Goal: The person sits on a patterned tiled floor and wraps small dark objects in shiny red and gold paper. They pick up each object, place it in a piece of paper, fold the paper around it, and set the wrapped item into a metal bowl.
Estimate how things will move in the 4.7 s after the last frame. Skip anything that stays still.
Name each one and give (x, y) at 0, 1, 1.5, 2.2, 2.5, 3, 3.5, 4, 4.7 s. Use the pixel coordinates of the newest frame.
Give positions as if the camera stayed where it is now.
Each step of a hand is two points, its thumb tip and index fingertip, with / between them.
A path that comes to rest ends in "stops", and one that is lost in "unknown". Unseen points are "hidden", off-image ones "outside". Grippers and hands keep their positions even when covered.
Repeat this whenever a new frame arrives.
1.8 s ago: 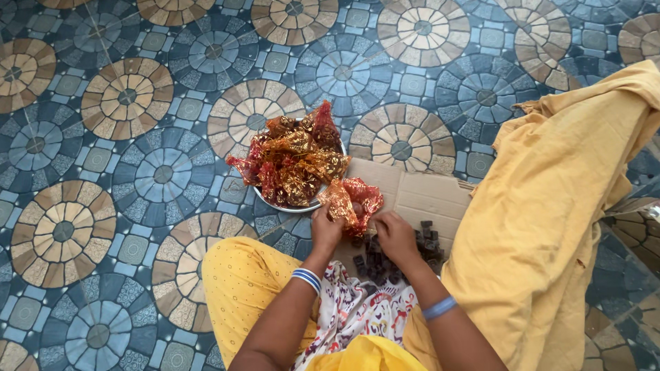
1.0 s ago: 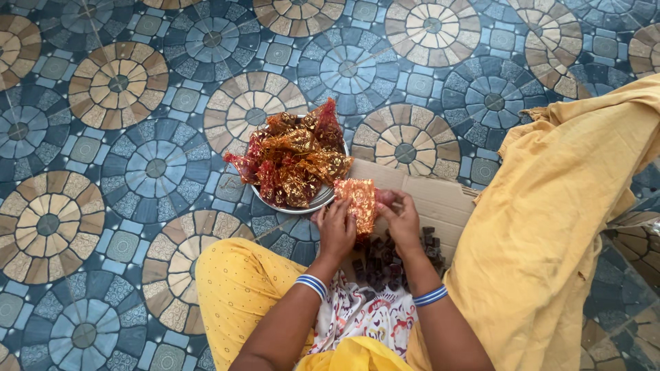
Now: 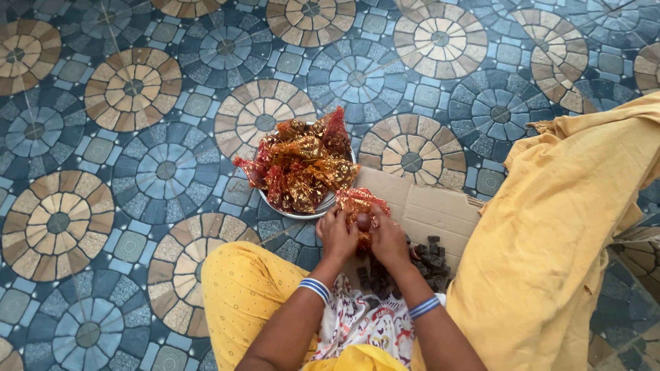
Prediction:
orange and gold mesh wrapper: (353, 209) (365, 224) stops
orange and gold mesh wrapper: hidden (335, 173) (397, 262) (379, 287) (385, 294) (384, 301) (385, 300) (389, 290) (393, 300)
reddish-brown ball: (363, 221) (377, 223) stops
left hand: (355, 225)/(348, 211) (340, 183)/(338, 169) (393, 291)/(401, 274) (382, 294)/(378, 276) (377, 290)/(375, 276) (377, 290)/(377, 277) (375, 295)/(378, 281) (387, 306)/(393, 292) (391, 315)/(390, 306)
right hand: (374, 229)/(374, 205) (421, 245)/(429, 230) (406, 274)/(398, 266) (390, 297)/(384, 295) (402, 290)/(399, 288) (398, 309)/(390, 296) (408, 299)/(400, 291) (403, 303)/(401, 294) (410, 315)/(398, 293)

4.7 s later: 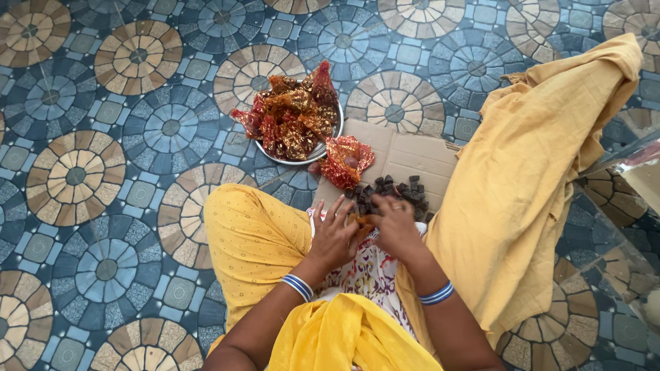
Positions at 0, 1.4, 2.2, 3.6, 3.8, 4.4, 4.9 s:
orange and gold mesh wrapper: (362, 223) (369, 216) (387, 206) (338, 147) (345, 157) stops
left hand: (359, 233)/(358, 226) (371, 229)/(370, 206) (376, 199)/(382, 191) (333, 157)/(326, 141) (337, 167)/(332, 148) (334, 168)/(331, 152) (330, 160)/(328, 151)
right hand: (378, 237)/(367, 218) (374, 212)/(372, 202) (387, 214)/(382, 204) (354, 180)/(349, 165) (352, 176)/(356, 157) (343, 175)/(345, 161) (346, 174)/(342, 166)

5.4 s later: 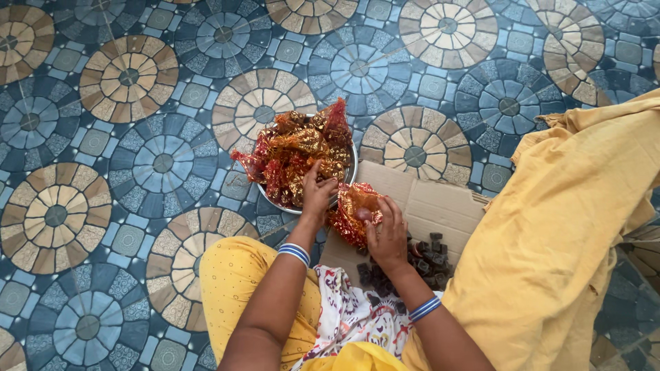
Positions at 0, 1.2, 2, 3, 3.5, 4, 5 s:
orange and gold mesh wrapper: (330, 167) (357, 270) (379, 281) (376, 293) (381, 278) (386, 278) (431, 274)
reddish-brown ball: (364, 214) (368, 229) stops
left hand: (334, 182)/(318, 160) (354, 292)/(356, 271) (371, 286)/(368, 283) (371, 287)/(368, 284) (359, 269)/(356, 262) (363, 269)/(374, 258) (417, 268)/(417, 257)
right hand: (369, 223)/(381, 199) outside (387, 268)/(384, 268) (384, 287)/(385, 281) (388, 287)/(391, 262) (410, 277)/(404, 263) (447, 259)/(441, 251)

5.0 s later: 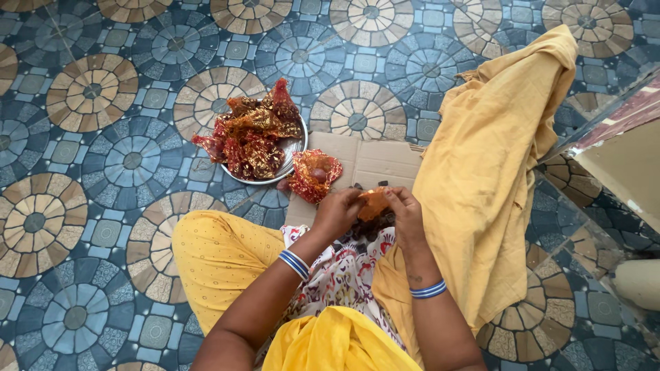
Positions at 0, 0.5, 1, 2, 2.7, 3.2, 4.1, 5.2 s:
orange and gold mesh wrapper: (373, 203) (353, 187) (337, 217) (333, 214) (333, 227) (339, 213) (343, 206) (345, 219)
left hand: (362, 201)/(362, 194) (335, 186)/(340, 187) (314, 211)/(301, 206) (327, 233)/(334, 220) (328, 238)/(330, 230) (329, 229)/(326, 220) (341, 212)/(343, 206) (339, 215)/(347, 200)
right hand: (386, 192)/(382, 188) (378, 200)/(372, 193) (356, 216)/(355, 205) (348, 215)/(351, 213) (338, 228)/(334, 221) (346, 230)/(351, 211) (371, 232)/(373, 217) (352, 216)/(356, 209)

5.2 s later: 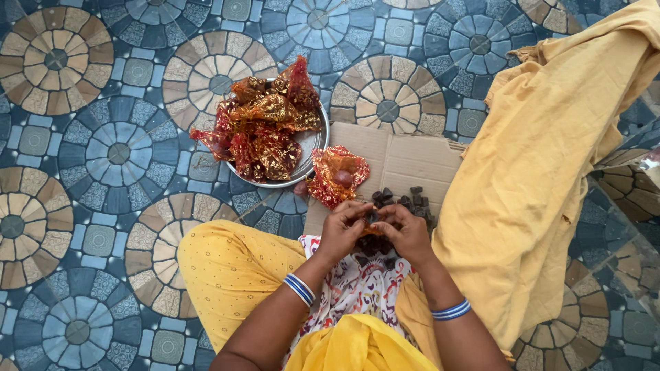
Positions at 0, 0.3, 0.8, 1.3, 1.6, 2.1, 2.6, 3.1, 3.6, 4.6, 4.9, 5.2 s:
right hand: (377, 223)/(381, 213) (383, 219)/(388, 212) (387, 225)/(385, 210) (381, 221)/(380, 209) (373, 224)/(374, 215) (376, 226)/(380, 217) (387, 221)/(385, 210) (385, 216)/(381, 208) (375, 220)/(374, 215) (371, 230)/(376, 213) (379, 215)/(384, 202) (368, 227)/(367, 210)

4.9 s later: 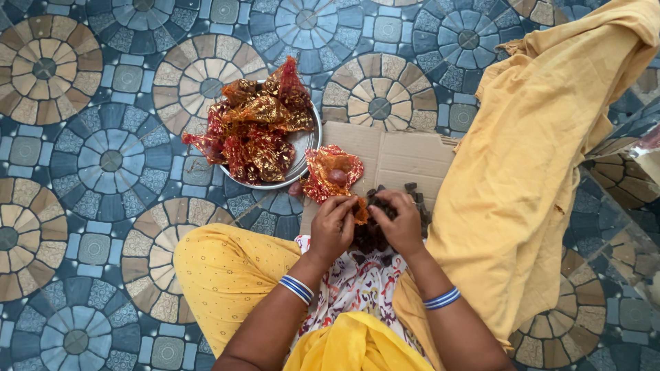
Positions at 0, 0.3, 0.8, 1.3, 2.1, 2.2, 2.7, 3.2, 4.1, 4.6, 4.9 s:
left hand: (349, 211)/(355, 197) (350, 213)/(357, 198) (349, 215)/(358, 199) (352, 217)/(362, 201) (352, 217)/(360, 200) (352, 217)/(359, 200) (351, 217)/(361, 200) (349, 220)/(362, 201) (353, 219)/(364, 201) (356, 221)/(367, 204) (352, 212)/(359, 196)
right hand: (372, 210)/(376, 198) (361, 223)/(360, 206) (371, 217)/(367, 208) (379, 212)/(378, 203) (372, 232)/(369, 221) (377, 226)/(376, 212) (371, 222)/(373, 205) (367, 223)/(370, 207) (367, 225)/(371, 208) (375, 209)/(370, 210) (380, 205)/(377, 207)

